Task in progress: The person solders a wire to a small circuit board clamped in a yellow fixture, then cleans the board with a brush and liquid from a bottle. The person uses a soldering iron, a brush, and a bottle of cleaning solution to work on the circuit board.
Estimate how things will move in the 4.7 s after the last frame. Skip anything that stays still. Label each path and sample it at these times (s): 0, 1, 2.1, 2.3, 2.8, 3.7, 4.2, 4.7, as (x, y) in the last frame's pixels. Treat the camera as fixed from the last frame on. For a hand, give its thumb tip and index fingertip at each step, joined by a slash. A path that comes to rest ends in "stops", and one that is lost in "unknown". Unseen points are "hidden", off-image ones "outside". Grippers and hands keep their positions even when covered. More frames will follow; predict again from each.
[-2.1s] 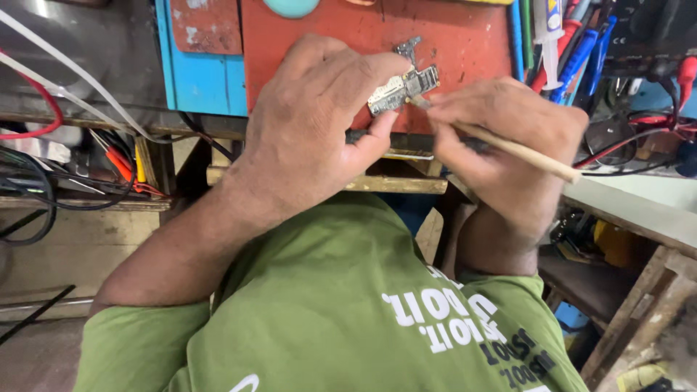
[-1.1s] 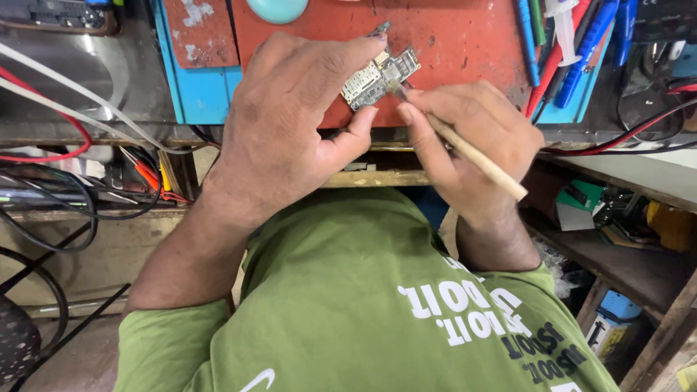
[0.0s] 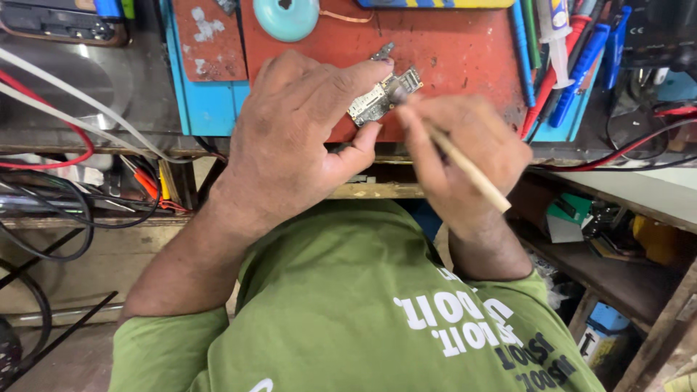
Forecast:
small circuit board: (382, 94) (378, 94) (368, 87) stops
wooden-handled brush: (451, 150) (486, 199) (485, 105) (472, 106) (489, 94) (516, 67) (497, 58) (537, 76)
left hand: (366, 127)/(375, 68) (405, 251)/(423, 236) (351, 116)/(338, 65) (352, 117)/(340, 67) (350, 117)/(338, 72) stops
right hand: (409, 102)/(422, 99) (461, 236)/(464, 215) (405, 100)/(427, 86) (406, 99)/(429, 89) (413, 93)/(439, 87) (427, 80)/(457, 72) (427, 80)/(457, 63) (450, 80)/(473, 68)

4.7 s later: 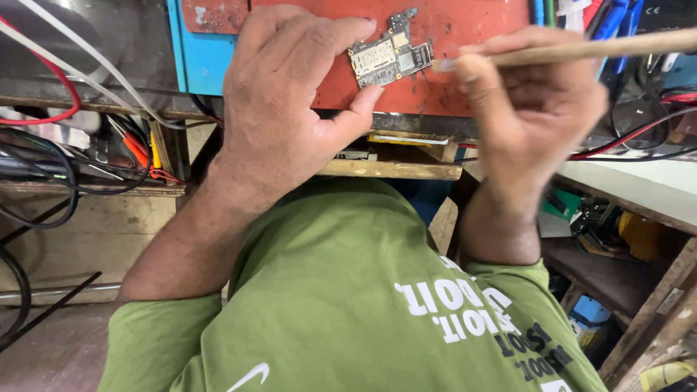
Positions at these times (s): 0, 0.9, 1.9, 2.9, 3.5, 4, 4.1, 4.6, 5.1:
wooden-handled brush: (566, 51) (527, 58) (405, 248) (390, 246) (471, 188) (477, 164) (506, 171) (503, 144) (506, 139)
white plastic bottle: hidden hidden hidden hidden hidden outside (109, 128) (278, 49) (276, 25)
left hand: (358, 92)/(356, 38) (352, 91)/(353, 40) (341, 209)/(365, 128) (151, 368)/(72, 96) (43, 241)/outside (90, 148)/outside (199, 144)/(81, 115) (300, 82)/(316, 70) (311, 73)/(314, 75)
right hand: (471, 53)/(498, 40) (437, 46)/(454, 37) (360, 210)/(371, 203) (324, 248)/(341, 246) (411, 168)/(440, 162) (448, 153)/(453, 140) (474, 162)/(478, 145) (474, 124)/(472, 120) (474, 117)/(472, 115)

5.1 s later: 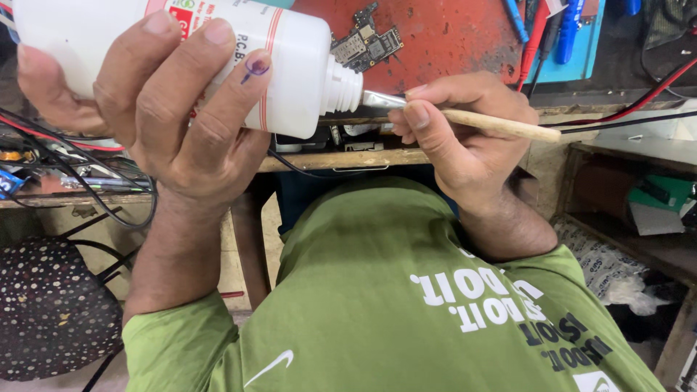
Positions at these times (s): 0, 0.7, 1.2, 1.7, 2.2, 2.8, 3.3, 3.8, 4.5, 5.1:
small circuit board: (366, 44) (366, 44) (366, 44) (366, 44) (348, 73) (348, 72) (348, 69) (336, 58) stops
wooden-handled brush: (457, 117) (465, 92) (421, 92) (440, 93) (452, 85) (436, 98) (436, 103) (405, 102) (408, 117) (407, 114)
white plastic bottle: (183, 57) (114, 124) (52, 127) (52, 127) (52, 127) hidden hidden hidden hidden hidden
left hand: (265, 89)/(264, 90) (165, 145)/(69, 128) unknown
right hand: (417, 101)/(423, 100) (418, 78)/(430, 61) (388, 79)/(380, 67) (396, 80)/(384, 68) (402, 69)/(399, 56) (401, 77)/(401, 69) (400, 75)/(395, 66) (373, 75)/(368, 66) (361, 81)/(357, 73) (362, 79)/(359, 72)

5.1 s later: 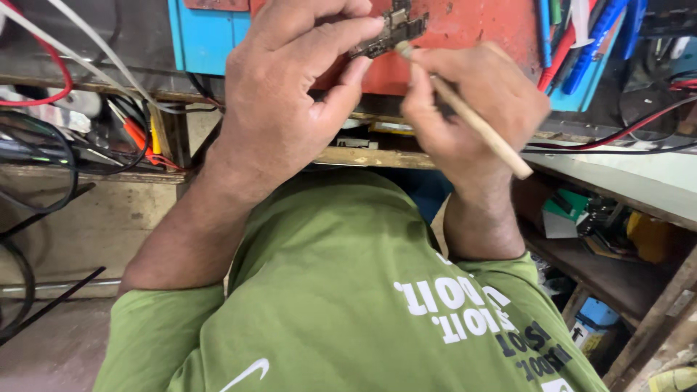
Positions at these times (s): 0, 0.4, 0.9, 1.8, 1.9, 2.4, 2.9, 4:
wooden-handled brush: (464, 111) (476, 111) (474, 95) (488, 100) (486, 99) (480, 109) (468, 108) (470, 110)
right hand: (417, 61)/(423, 53) (427, 61)/(431, 50) (433, 46)/(440, 40) (443, 55)/(458, 49) (441, 53)/(455, 47) (436, 65)/(448, 53) (429, 68)/(441, 61) (437, 60)/(456, 51)

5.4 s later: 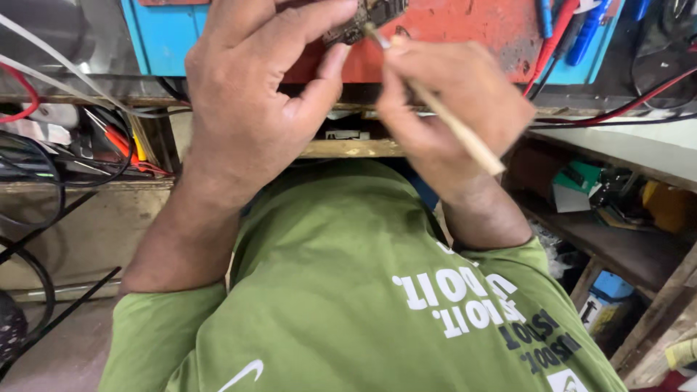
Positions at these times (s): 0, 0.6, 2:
small circuit board: (366, 15) (360, 22) (345, 28)
wooden-handled brush: (433, 102) (476, 75) (436, 92)
right hand: (409, 48)/(424, 36) (414, 44)/(430, 34) (395, 58)/(395, 44)

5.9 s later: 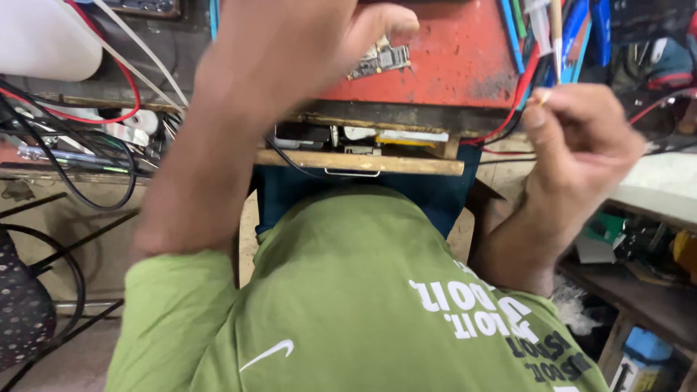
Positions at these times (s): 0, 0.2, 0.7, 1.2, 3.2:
white plastic bottle: (46, 39) (46, 39) (22, 47) (329, 43) (105, 36)
yellow cotton swab: (542, 99) (485, 153) (431, 122) (457, 129) (464, 77)
left hand: (398, 26)/(353, 8) (144, 75)/(49, 65) (87, 45)/outside (356, 80)/(359, 55) (227, 74)/(167, 40)
right hand: (534, 111)/(545, 104) (473, 143)/(482, 142) (431, 129)/(437, 125) (443, 125)/(459, 109) (457, 74)/(461, 65)

